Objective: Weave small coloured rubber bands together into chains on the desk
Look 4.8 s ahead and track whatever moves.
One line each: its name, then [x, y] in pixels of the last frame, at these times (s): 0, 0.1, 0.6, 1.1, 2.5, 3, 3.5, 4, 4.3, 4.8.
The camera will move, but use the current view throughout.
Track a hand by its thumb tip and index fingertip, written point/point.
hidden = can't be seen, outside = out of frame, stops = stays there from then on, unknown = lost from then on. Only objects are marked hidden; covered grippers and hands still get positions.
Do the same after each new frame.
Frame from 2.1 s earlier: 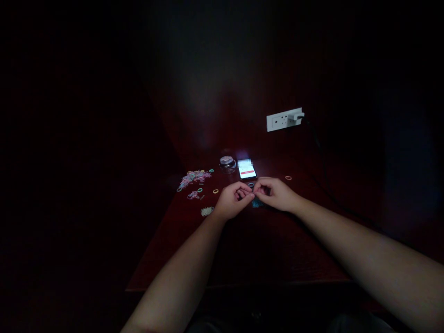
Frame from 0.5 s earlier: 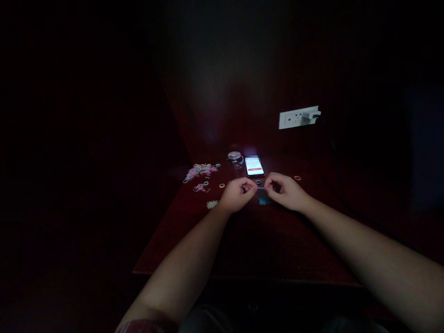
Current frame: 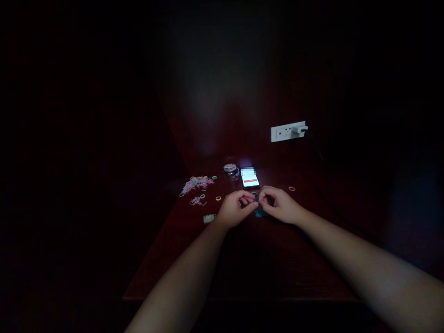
small pink-purple rubber band: [258, 203] [258, 202] [256, 202] [244, 212] hidden hidden hidden hidden hidden hidden
small yellow rubber band: hidden hidden hidden hidden hidden hidden [244, 194] [255, 204] stops
left hand: [257, 205]/[255, 199] [257, 204]/[255, 198] [256, 204]/[254, 203] [242, 211]/[242, 210] [199, 194]/[202, 190] [204, 202]/[204, 203] [239, 196]/[240, 195] [252, 204]/[250, 202] [253, 207]/[255, 200] [250, 204]/[251, 204]

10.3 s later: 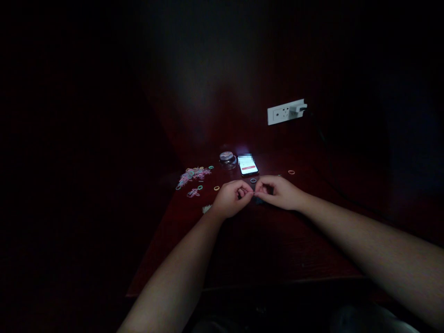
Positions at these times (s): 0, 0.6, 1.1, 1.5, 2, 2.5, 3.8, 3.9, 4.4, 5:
small yellow rubber band: [254, 192] [254, 191] [255, 191] [256, 194] [256, 194] [253, 193] [209, 204] [209, 205] hidden hidden
left hand: [252, 194]/[252, 195] [251, 193]/[251, 194] [251, 194]/[251, 195] [253, 196]/[253, 196] [255, 197]/[254, 197] [250, 196]/[250, 196] [207, 203]/[208, 202] [207, 204]/[208, 203] [185, 196]/[188, 194] [190, 201]/[195, 196]
right hand: [256, 196]/[258, 195] [261, 193]/[260, 194] [260, 192]/[261, 193] [259, 193]/[260, 195] [259, 193]/[261, 197] [260, 191]/[260, 193] [259, 188]/[262, 190] stops

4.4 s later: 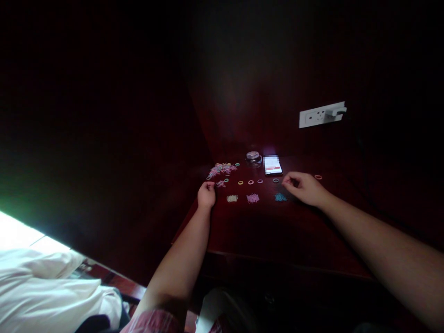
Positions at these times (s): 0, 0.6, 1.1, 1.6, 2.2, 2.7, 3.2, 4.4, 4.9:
small pink rubber band: hidden hidden hidden [222, 184] [223, 185] [270, 171] [273, 180] [272, 183] [271, 183]
left hand: [214, 185]/[216, 184] [217, 190]/[222, 186] [219, 188]/[220, 184] [220, 187]/[220, 186] [221, 185]/[218, 184] [268, 174]/[265, 169] [271, 181]/[267, 179] [268, 184]/[269, 181] [265, 183]/[267, 181]
right hand: [282, 185]/[285, 187] [282, 185]/[284, 188] [282, 184]/[285, 187] [283, 185]/[285, 188] [284, 184]/[286, 186] [273, 183]/[269, 172] [278, 182]/[277, 183] [279, 185]/[278, 189] [279, 185]/[279, 189]

